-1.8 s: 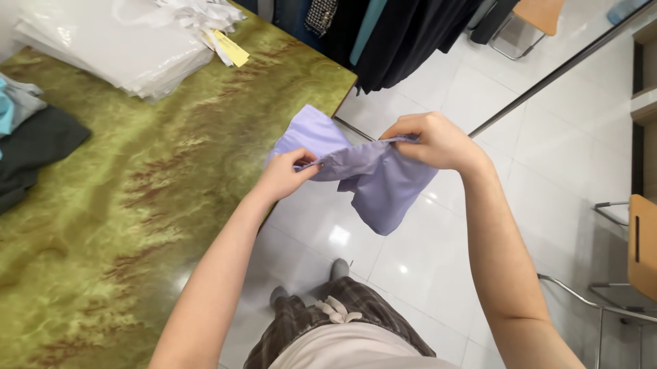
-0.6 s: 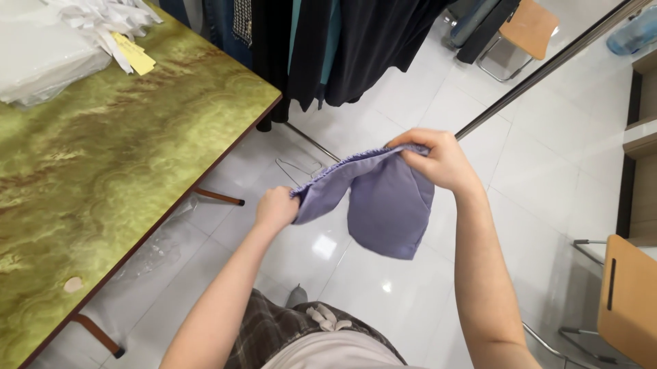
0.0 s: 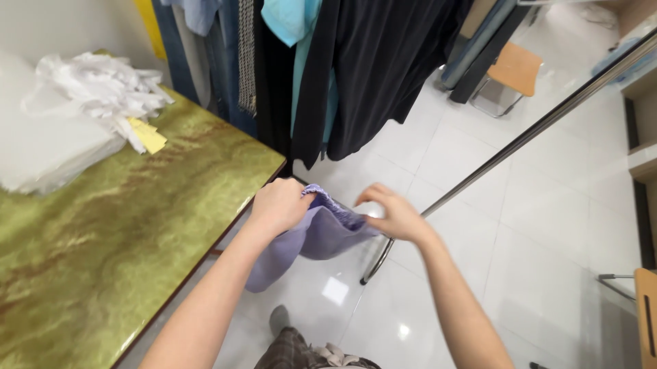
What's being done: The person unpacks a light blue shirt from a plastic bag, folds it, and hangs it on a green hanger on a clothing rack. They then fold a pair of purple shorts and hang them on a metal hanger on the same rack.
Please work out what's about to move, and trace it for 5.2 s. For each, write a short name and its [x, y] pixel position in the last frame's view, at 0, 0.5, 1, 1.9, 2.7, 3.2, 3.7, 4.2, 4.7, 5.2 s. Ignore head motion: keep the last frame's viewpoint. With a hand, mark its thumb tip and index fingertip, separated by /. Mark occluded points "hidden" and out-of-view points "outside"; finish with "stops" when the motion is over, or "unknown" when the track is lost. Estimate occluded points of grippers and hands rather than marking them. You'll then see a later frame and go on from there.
purple shorts: [311, 231] [284, 169] [295, 144] [321, 127] [319, 122] [323, 120] [325, 119] [322, 126] [315, 141] [315, 167]
silver metal hanger: hidden hidden outside outside outside outside outside outside [385, 54] [418, 143]
left hand: [312, 196]/[304, 203] [295, 129]/[283, 135] [284, 92]/[285, 97] [305, 66]/[303, 73] [300, 71]/[298, 77] [303, 75]/[299, 81] [304, 76]/[300, 82] [305, 72]/[298, 82] [302, 91]/[298, 97] [291, 115]/[291, 124]
right hand: [366, 220]/[356, 204] [306, 155]/[307, 131] [323, 140]/[325, 142] outside outside outside outside outside [366, 46]/[371, 41] [417, 144]/[411, 147]

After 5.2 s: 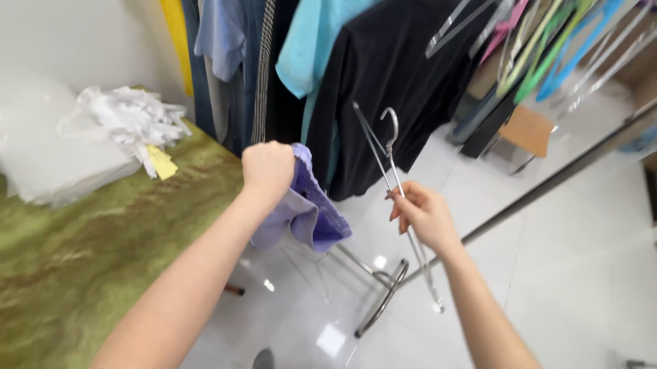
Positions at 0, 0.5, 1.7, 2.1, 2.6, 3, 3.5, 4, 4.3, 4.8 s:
purple shorts: [300, 207] [274, 277] [222, 272] [233, 266] [232, 260] [240, 264] [268, 256] [257, 281] [254, 269] [219, 256]
silver metal hanger: [398, 195] [406, 225] [388, 222] [368, 212] [371, 205] [361, 207] [314, 228] [309, 221] [287, 206] [235, 192]
left hand: [282, 155]/[281, 164] [238, 208]/[241, 213] [168, 203]/[174, 201] [190, 196]/[196, 194] [188, 186]/[197, 190] [210, 182]/[215, 183] [299, 202]/[288, 205] [312, 224]/[291, 216] [287, 207]/[278, 195] [233, 185]/[208, 196]
right hand: [396, 196]/[391, 198] [451, 243]/[438, 238] [438, 231]/[420, 229] [414, 215]/[399, 212] [412, 204]/[400, 202] [398, 208]/[390, 204] [340, 230]/[331, 227] [337, 224]/[332, 222] [321, 210]/[319, 207] [300, 234]/[302, 207]

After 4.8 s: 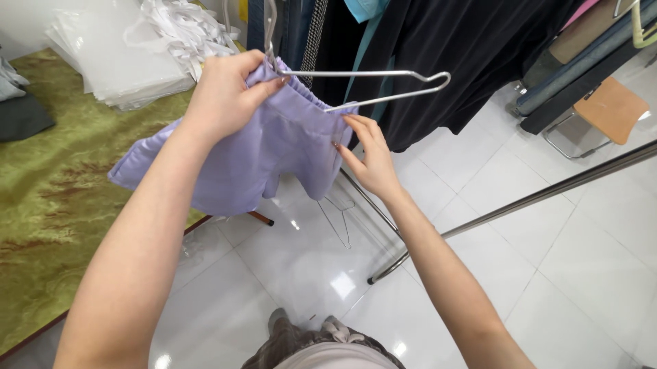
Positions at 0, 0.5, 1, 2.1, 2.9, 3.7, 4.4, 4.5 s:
purple shorts: [262, 149] [246, 170] [240, 164] [258, 181] [274, 188] [324, 194] [346, 174] [345, 174]
silver metal hanger: [282, 87] [261, 109] [250, 109] [250, 146] [283, 152] [323, 159] [370, 133] [375, 131]
left hand: [282, 79]/[258, 87] [261, 108]/[254, 98] [248, 105]/[240, 98] [246, 148]/[244, 137] [278, 152]/[274, 146] [255, 139]/[255, 142] [231, 120]/[227, 138] [227, 116]/[215, 145]
right hand: [338, 145]/[344, 118] [325, 143]/[314, 124] [319, 186]/[316, 180] [385, 132]/[386, 133] [364, 160]/[359, 151] [395, 170]/[402, 178] [438, 154]/[439, 165] [442, 154]/[443, 165]

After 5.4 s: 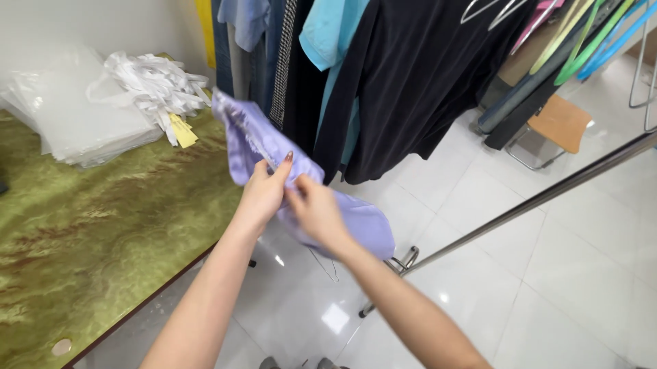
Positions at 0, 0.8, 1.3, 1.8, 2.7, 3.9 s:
purple shorts: [298, 184] [250, 227] [311, 235] [327, 179] [379, 77] [454, 27]
silver metal hanger: [279, 176] [234, 165] [316, 153] [351, 104] outside outside
left hand: [293, 151]/[271, 162] [222, 204]/[241, 207] [296, 189]/[303, 191] [323, 137]/[331, 143] [390, 21]/[391, 37] outside
right hand: [288, 193]/[292, 194] [324, 192]/[329, 189] [454, 118]/[463, 89] [466, 73]/[488, 31] [483, 13]/[497, 22] [502, 37]/[517, 37]

